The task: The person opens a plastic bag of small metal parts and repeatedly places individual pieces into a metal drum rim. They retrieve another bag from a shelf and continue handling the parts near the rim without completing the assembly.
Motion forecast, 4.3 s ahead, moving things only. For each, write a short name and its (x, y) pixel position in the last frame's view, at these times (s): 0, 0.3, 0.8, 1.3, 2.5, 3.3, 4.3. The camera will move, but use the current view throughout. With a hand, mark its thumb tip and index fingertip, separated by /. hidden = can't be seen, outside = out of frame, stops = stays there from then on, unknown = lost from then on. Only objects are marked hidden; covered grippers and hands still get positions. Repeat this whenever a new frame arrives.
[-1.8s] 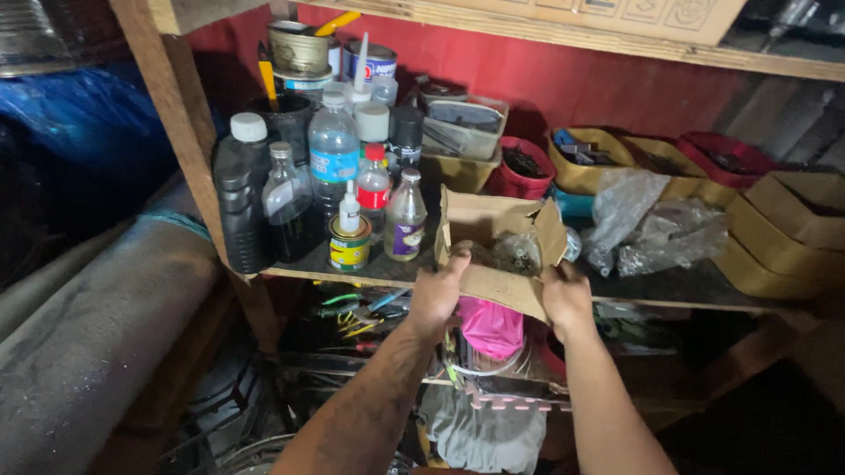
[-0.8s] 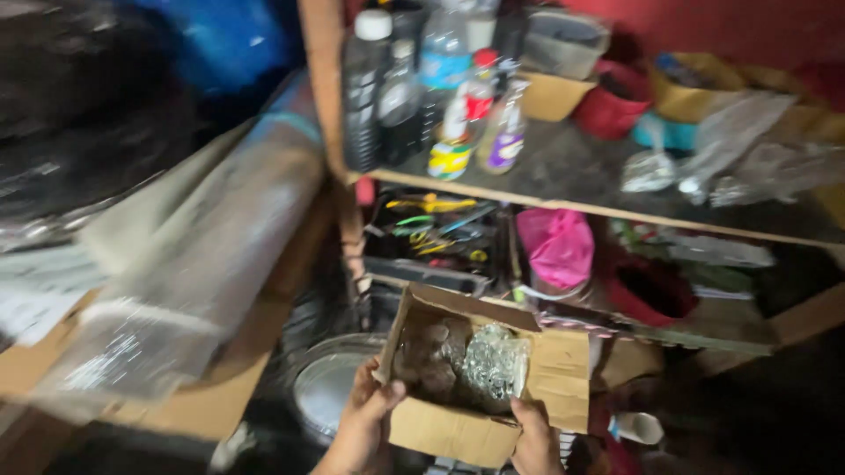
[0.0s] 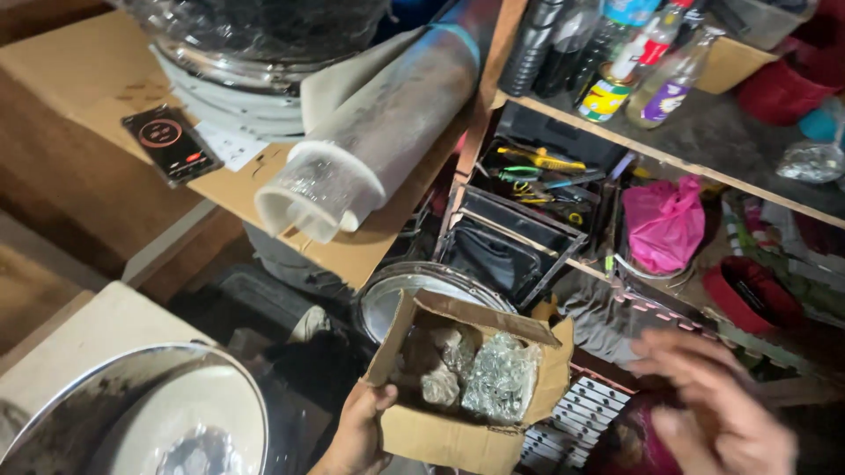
small open cardboard box: (465, 380) (462, 403) (470, 413) (488, 390) (498, 375) (490, 375) (447, 371)
small plastic bag of dark screws: (453, 348) (465, 362) (486, 349) (506, 337) hidden hidden (497, 340)
left hand: (393, 390)/(406, 361) (408, 407)/(428, 377) (414, 420)/(427, 373) (418, 412)/(431, 369) (438, 400)/(441, 363) (435, 401)/(433, 360) (393, 403)/(392, 359)
right hand: (654, 418)/(643, 349) (511, 394)/(470, 396) (496, 374)/(482, 374) (518, 340)/(494, 318) (503, 352)/(519, 355) (485, 357)/(493, 350) (459, 356)/(449, 350)

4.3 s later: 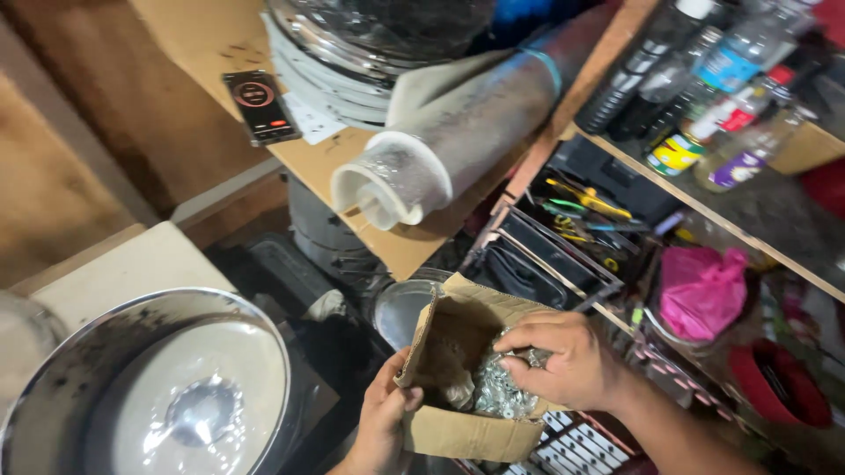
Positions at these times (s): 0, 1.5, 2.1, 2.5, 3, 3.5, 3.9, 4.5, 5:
small open cardboard box: (478, 373) outside outside outside outside outside stops
small plastic bag of dark screws: (531, 356) hidden hidden hidden hidden hidden outside outside outside
left hand: (420, 392)/(424, 350) outside outside outside outside outside outside outside outside
right hand: (504, 359)/(496, 350) outside outside outside outside outside outside outside outside

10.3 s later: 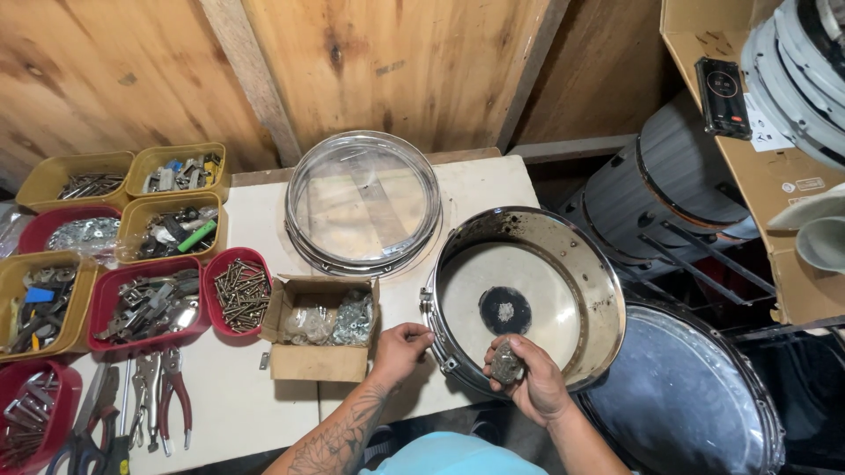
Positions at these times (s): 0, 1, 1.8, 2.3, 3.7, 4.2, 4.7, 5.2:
left hand: (434, 335)/(431, 334) (427, 326)/(426, 321) (427, 325)/(426, 320) (427, 324)/(426, 322) (426, 319)/(427, 327) (422, 314)/(428, 334) (427, 318)/(427, 331) (429, 322)/(428, 328)

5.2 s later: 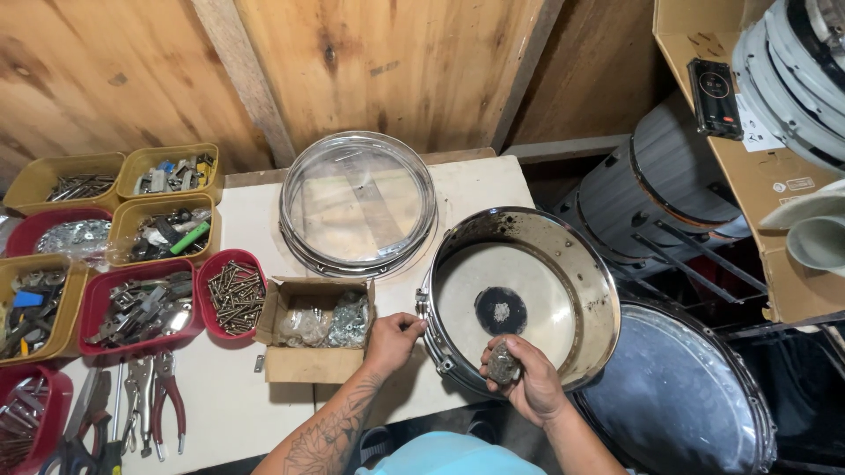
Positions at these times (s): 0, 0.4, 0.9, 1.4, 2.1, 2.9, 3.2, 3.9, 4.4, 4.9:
small plastic bag of dark screws: (502, 365) (502, 366) (504, 364) (500, 361) (492, 352) (485, 355) (478, 363) (456, 384) (448, 386) (423, 390)
small metal screw: (426, 322) (426, 322) hidden hidden (394, 374) (414, 385) hidden hidden hidden hidden
left hand: (425, 323)/(424, 328) (425, 324)/(424, 327) (417, 328)/(419, 342) (390, 347)/(386, 346) (395, 378)/(397, 369) (417, 395)/(420, 379) (417, 381)/(412, 390) (441, 382)/(433, 411) (329, 430)/(330, 434) (281, 422)/(281, 423)
right hand: (508, 338)/(491, 345) (507, 339)/(490, 345) (508, 340)/(491, 345) (509, 339)/(489, 341) (494, 360)/(486, 333) (476, 376)/(476, 335) (467, 387)/(472, 336) (448, 398)/(448, 362) (443, 393)/(440, 371) (421, 405)/(417, 377)

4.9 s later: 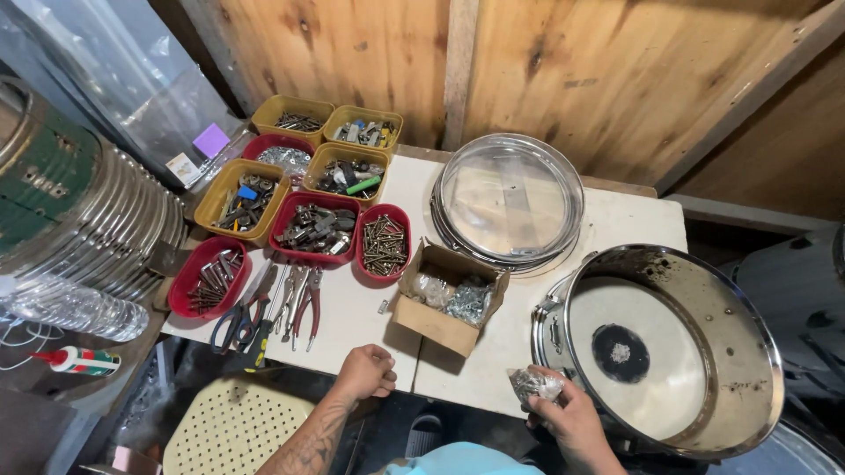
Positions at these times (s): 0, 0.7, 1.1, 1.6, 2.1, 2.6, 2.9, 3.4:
small plastic bag of dark screws: (533, 385) (541, 395) (547, 392) (560, 400) (569, 405) (566, 402) (564, 402) (556, 391)
left hand: (393, 359)/(391, 361) (377, 293)/(381, 297) (395, 252)/(392, 243) (550, 409)/(552, 379) (558, 408)/(556, 380) (548, 400)/(555, 371) (545, 392)/(556, 366) (557, 414)/(563, 371)
right hand: (530, 398)/(529, 372) (540, 407)/(540, 377) (552, 411)/(547, 375) (585, 385)/(546, 389) (610, 393)/(553, 389) (569, 430)/(565, 378) (557, 437)/(569, 379) (560, 423)/(571, 404)

